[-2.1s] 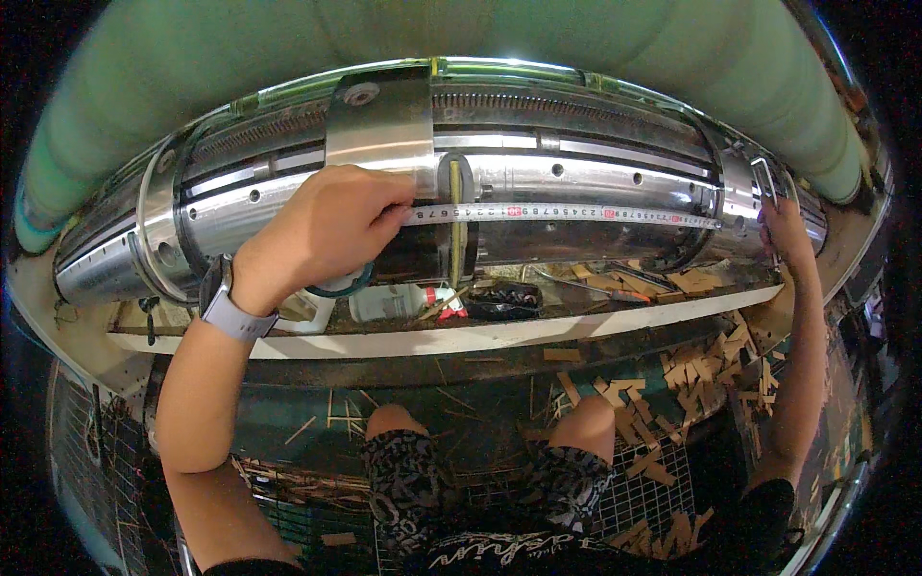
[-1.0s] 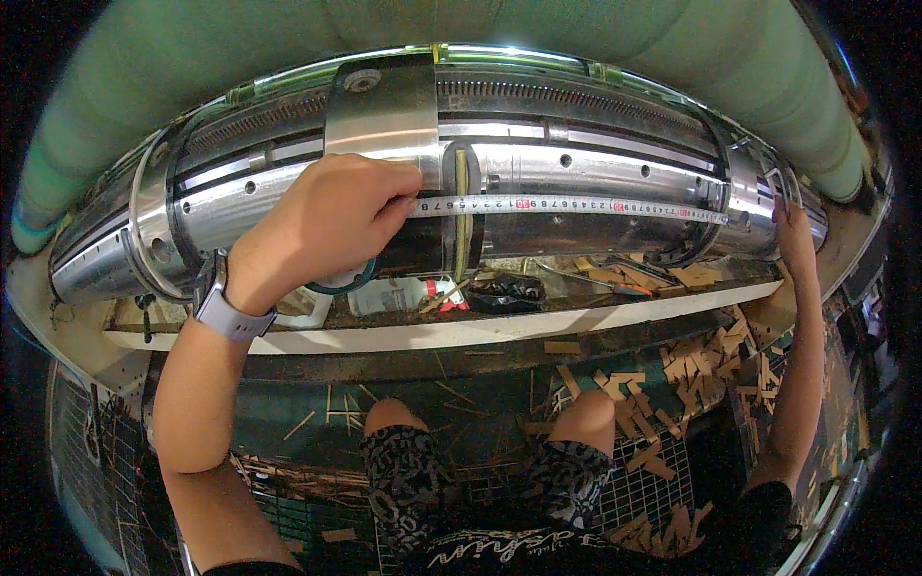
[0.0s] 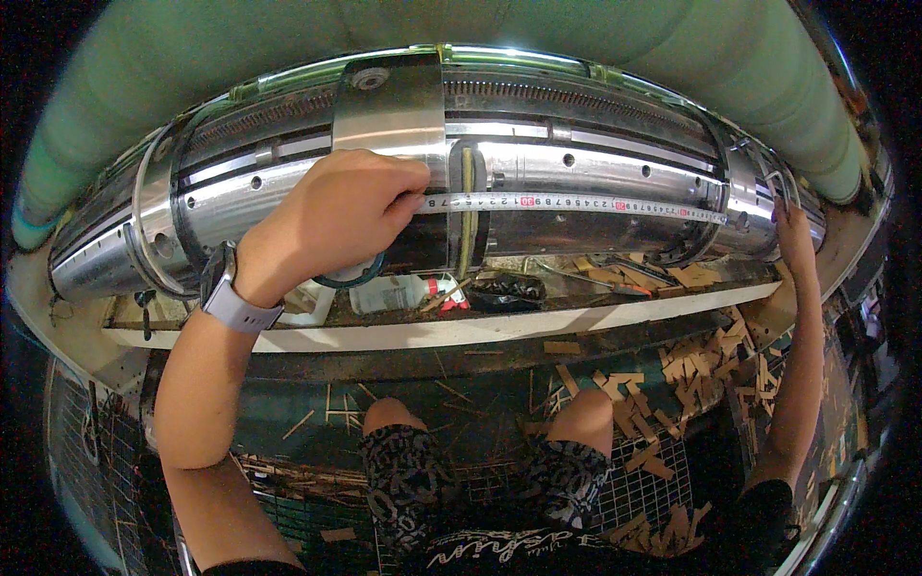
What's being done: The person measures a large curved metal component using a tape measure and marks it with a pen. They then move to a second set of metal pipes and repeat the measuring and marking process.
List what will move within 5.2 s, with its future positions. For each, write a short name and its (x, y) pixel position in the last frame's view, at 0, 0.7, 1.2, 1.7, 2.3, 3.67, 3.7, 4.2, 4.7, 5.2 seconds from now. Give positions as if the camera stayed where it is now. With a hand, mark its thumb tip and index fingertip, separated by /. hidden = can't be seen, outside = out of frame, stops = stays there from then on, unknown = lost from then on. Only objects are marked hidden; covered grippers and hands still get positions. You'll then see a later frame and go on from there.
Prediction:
teal tape measure: (353, 274) (344, 269) (342, 272) (349, 263) (308, 262) (279, 254) (280, 254) (301, 254) (342, 265) (340, 271)
long steel hex wrench: (771, 187) (780, 185) (587, 317) (536, 296) stops
small steel hex key: (792, 192) (805, 189) (626, 341) (587, 300) (752, 282) (704, 259) (703, 258) (695, 267) stops
left hand: (409, 199)/(413, 184) (404, 197)/(398, 191) (401, 198)/(383, 193) (398, 198)/(379, 196) (347, 184)/(347, 178) (313, 190)/(318, 168) (315, 191)/(318, 169) (343, 186)/(333, 182) (390, 194)/(376, 193) (407, 203)/(395, 194)
right hand: (776, 198)/(780, 218) (787, 196)/(781, 212) (638, 336)/(636, 326) (587, 310)/(587, 307) (735, 275)/(733, 270) (706, 276)/(705, 263) (707, 276)/(705, 262) (697, 284)/(699, 280) (687, 283)/(678, 288) (695, 280)/(687, 277)

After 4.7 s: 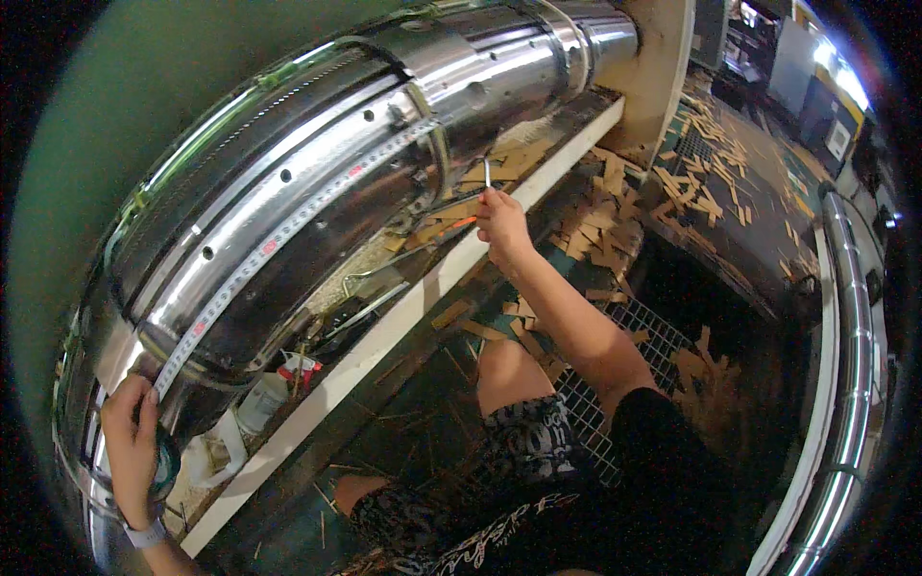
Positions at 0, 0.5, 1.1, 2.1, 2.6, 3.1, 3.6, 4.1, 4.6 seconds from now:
small steel hex key: (487, 176) (492, 173) (490, 178) (490, 183) (497, 172) (489, 161) (513, 151) stops
left hand: (146, 395)/(141, 401) (154, 395)/(147, 393) (158, 387)/(152, 380) (149, 397)/(142, 406) (144, 397)/(140, 407) (146, 405)/(140, 411) (157, 394)/(151, 395) (164, 390)/(155, 385) (164, 390)/(157, 380)
right hand: (488, 189)/(482, 201) (496, 179)/(484, 183) (494, 181)/(481, 185) (482, 201)/(473, 213) (511, 186)/(515, 190) (514, 164)/(503, 156) (520, 154)/(529, 159) stops

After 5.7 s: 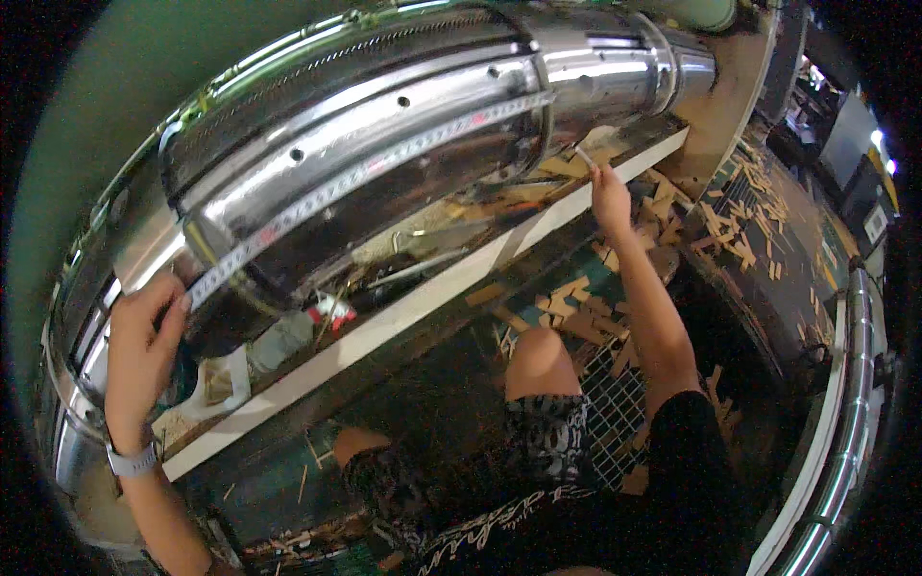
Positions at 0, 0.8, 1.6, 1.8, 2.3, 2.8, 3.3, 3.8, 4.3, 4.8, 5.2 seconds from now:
teal tape measure: (179, 377) (177, 382) (176, 382) (176, 378) (157, 399) (158, 398) (174, 382) (190, 383) (195, 379) (195, 380) (200, 369)
small steel hex key: (586, 158) (569, 159) (559, 174) (558, 171) (555, 181) (564, 170) (572, 162) (584, 160) (580, 159) (579, 161) (588, 161)
left hand: (183, 301)/(170, 313) (171, 306)/(161, 317) (173, 305)/(163, 315) (173, 300)/(163, 312) (150, 320)/(148, 312) (147, 329)/(144, 310) (174, 312)/(167, 316) (194, 303)/(187, 290) (197, 296)/(189, 293) (199, 297)/(190, 290) (201, 291)/(193, 283)
right hand: (593, 168)/(599, 180) (583, 165)/(589, 166) (562, 190)/(561, 204) (560, 186)/(552, 205) (568, 199)/(563, 216) (580, 176)/(588, 192) (582, 170)/(581, 174) (592, 173)/(592, 169) (585, 173)/(591, 166) (588, 172)/(588, 174) (591, 177)/(590, 180)

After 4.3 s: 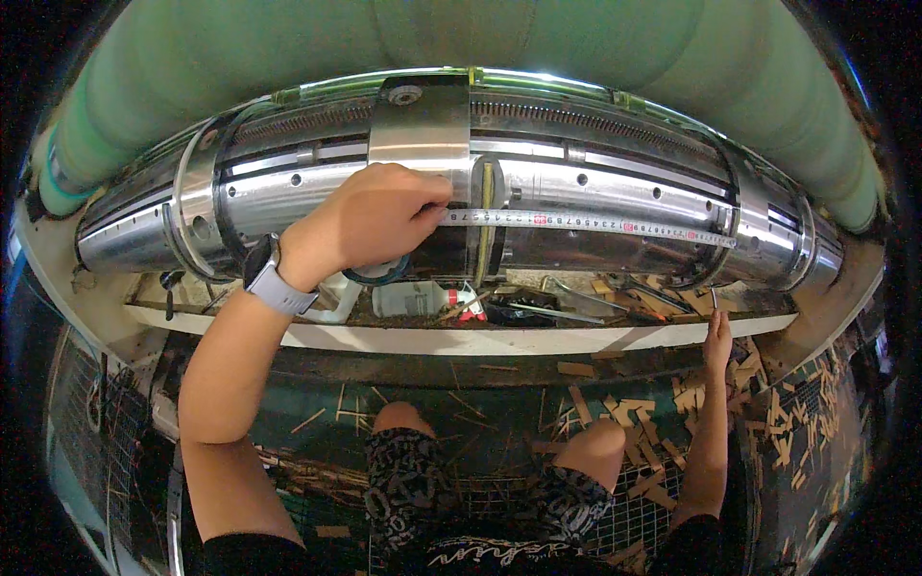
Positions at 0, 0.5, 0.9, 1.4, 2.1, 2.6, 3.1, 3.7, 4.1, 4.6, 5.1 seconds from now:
teal tape measure: (377, 272) (376, 273) (389, 268) (389, 263) (380, 269) (380, 272) (437, 357) (641, 373) (758, 307) (757, 289) (690, 269)
small steel hex key: (715, 298) (714, 299) (719, 303) (711, 304) (709, 300) (705, 311) (698, 293) (644, 312) (642, 311) (621, 311) (631, 316)
left hand: (438, 213)/(431, 205) (439, 216)/(432, 204) (444, 212)/(440, 201) (441, 209)/(434, 204) (434, 211)/(426, 203) (432, 213)/(438, 196) (479, 312)/(479, 305) (645, 344)/(644, 338) (756, 275)/(749, 275) (752, 254)/(747, 250) (706, 232)/(700, 225)
right hand: (714, 311)/(719, 308) (717, 312)/(714, 314) (716, 317)/(713, 319) (712, 320)/(702, 328) (710, 314)/(699, 330) (710, 326)/(704, 331) (697, 308)/(691, 319) (655, 323)/(660, 322) (647, 327)/(650, 322) (640, 331)/(641, 319) (649, 322)/(648, 316)

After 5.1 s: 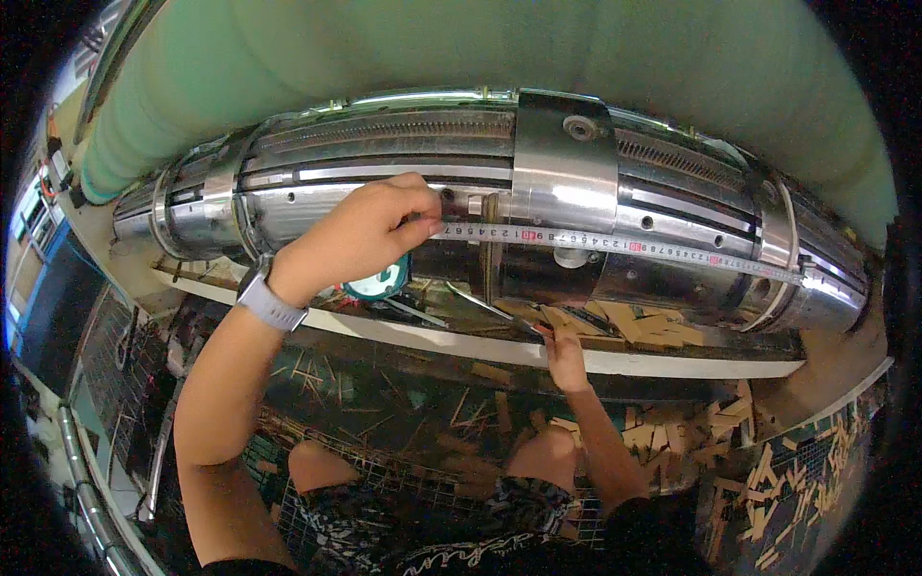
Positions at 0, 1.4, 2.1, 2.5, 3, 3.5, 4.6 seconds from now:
teal tape measure: (376, 275) (393, 252) stops
left hand: (437, 229)/(429, 221) (455, 218)/(450, 209) stops

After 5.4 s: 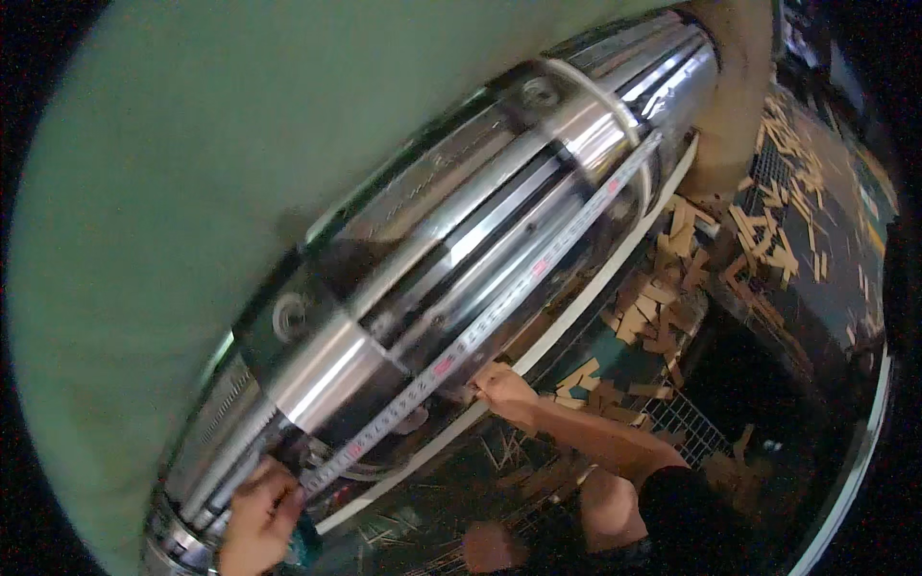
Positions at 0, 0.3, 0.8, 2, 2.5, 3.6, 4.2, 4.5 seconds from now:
teal tape measure: (301, 543) (306, 521) (310, 531) (306, 527) (306, 523) (350, 538) (242, 571) outside
small steel hex key: (473, 389) (489, 413) outside outside outside outside outside outside
left hand: (292, 501)/(289, 491) (305, 477)/(302, 474) (318, 477)/(314, 476) (312, 469)/(308, 467) (311, 469)/(305, 466) (374, 493)/(365, 484) (240, 554)/(240, 550) (237, 563)/(234, 560)
right hand: (484, 392)/(483, 385) (515, 412)/(507, 403) outside outside outside outside outside outside

